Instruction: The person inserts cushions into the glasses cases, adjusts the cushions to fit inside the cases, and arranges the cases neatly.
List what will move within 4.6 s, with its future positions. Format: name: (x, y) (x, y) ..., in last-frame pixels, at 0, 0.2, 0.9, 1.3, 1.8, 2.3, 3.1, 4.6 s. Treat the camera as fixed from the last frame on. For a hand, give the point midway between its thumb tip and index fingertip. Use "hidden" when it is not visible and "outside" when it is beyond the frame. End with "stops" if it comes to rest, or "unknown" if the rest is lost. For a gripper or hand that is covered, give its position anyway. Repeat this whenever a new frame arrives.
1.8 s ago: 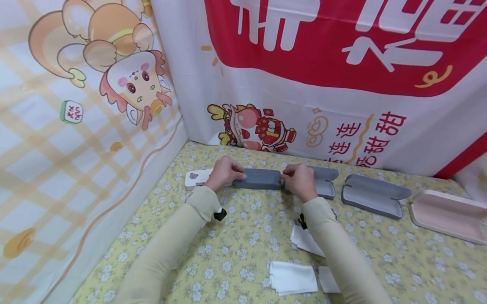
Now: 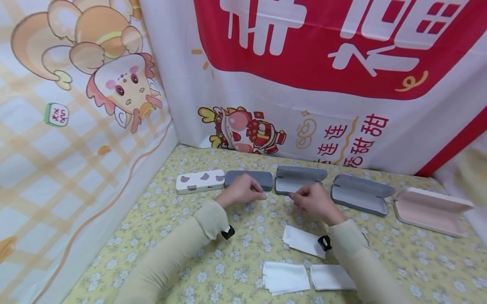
folded white cloth: (304, 241) (304, 241) (304, 241) (304, 241) (308, 242) (309, 243) (312, 237) (309, 220)
left hand: (262, 196) (269, 202) (284, 216) (289, 228) (288, 233) (286, 234) (295, 225) (291, 212)
right hand: (288, 198) (292, 203) (302, 215) (308, 221) (314, 229) (321, 239) (319, 231) (316, 219)

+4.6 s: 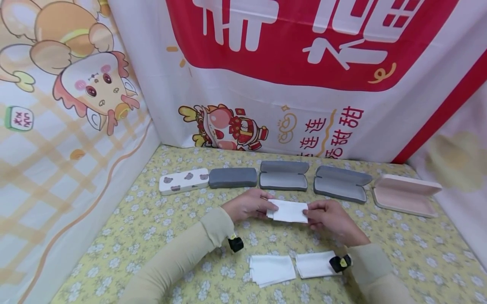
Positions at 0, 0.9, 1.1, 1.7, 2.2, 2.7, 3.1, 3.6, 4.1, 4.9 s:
folded white cloth: (288, 212) (284, 198) (282, 195) (282, 185) (283, 178) stops
left hand: (275, 206) (267, 192) (266, 190) (267, 181) (268, 174) (269, 175) (270, 175) (264, 180) (264, 177) (258, 160)
right hand: (299, 211) (294, 199) (293, 196) (291, 186) (292, 177) (292, 177) (292, 177) (291, 177) (298, 175) (306, 167)

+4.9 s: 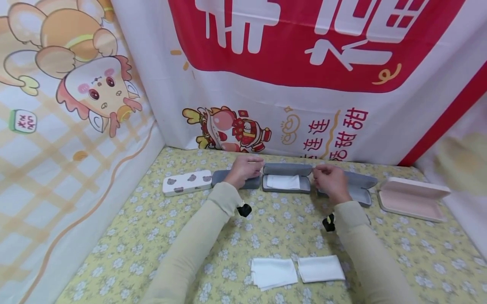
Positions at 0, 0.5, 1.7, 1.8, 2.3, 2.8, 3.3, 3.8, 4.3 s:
left hand: (260, 161) (263, 164) (264, 170) (264, 170) (265, 175) (267, 179) (269, 177) (280, 184) (290, 198)
right hand: (309, 169) (308, 166) (307, 167) (307, 168) (307, 174) (307, 181) (309, 179) (310, 183) (315, 191)

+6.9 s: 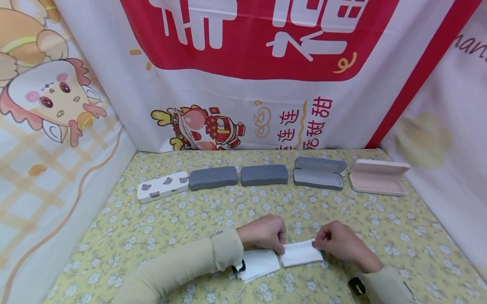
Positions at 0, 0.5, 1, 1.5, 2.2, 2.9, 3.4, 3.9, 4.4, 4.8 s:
folded white cloth: (301, 253) (300, 244) (301, 226) (304, 213) (309, 193) (314, 181) (316, 178) stops
left hand: (278, 249) (283, 239) (287, 220) (289, 205) (294, 185) (299, 174) (301, 172) stops
right hand: (310, 243) (311, 235) (312, 220) (316, 209) (321, 190) (325, 180) (327, 176) stops

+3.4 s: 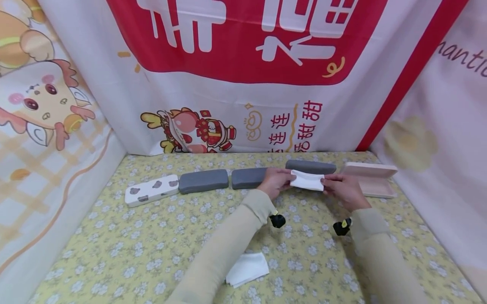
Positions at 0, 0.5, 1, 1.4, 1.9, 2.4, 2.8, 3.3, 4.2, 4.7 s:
left hand: (292, 175) (292, 174) (295, 174) (293, 175) (294, 171) (285, 169) (278, 159) (285, 157) (286, 160) (287, 164)
right hand: (317, 179) (316, 176) (317, 176) (317, 176) (321, 179) (327, 175) (334, 169) (333, 165) (330, 164) (329, 167)

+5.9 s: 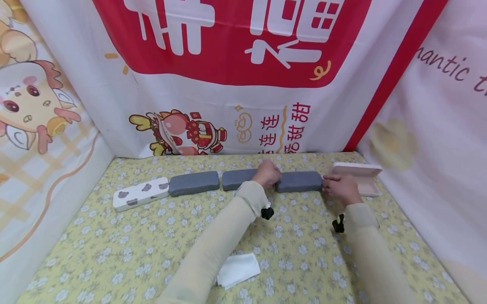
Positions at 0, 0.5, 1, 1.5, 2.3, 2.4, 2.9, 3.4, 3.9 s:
left hand: (270, 176) (272, 173) (270, 183) (267, 201) (254, 229) (252, 232) (235, 252) (223, 263) (222, 266)
right hand: (319, 179) (320, 180) (307, 183) (293, 196) (270, 218) (268, 221) (258, 239) (249, 252) (246, 259)

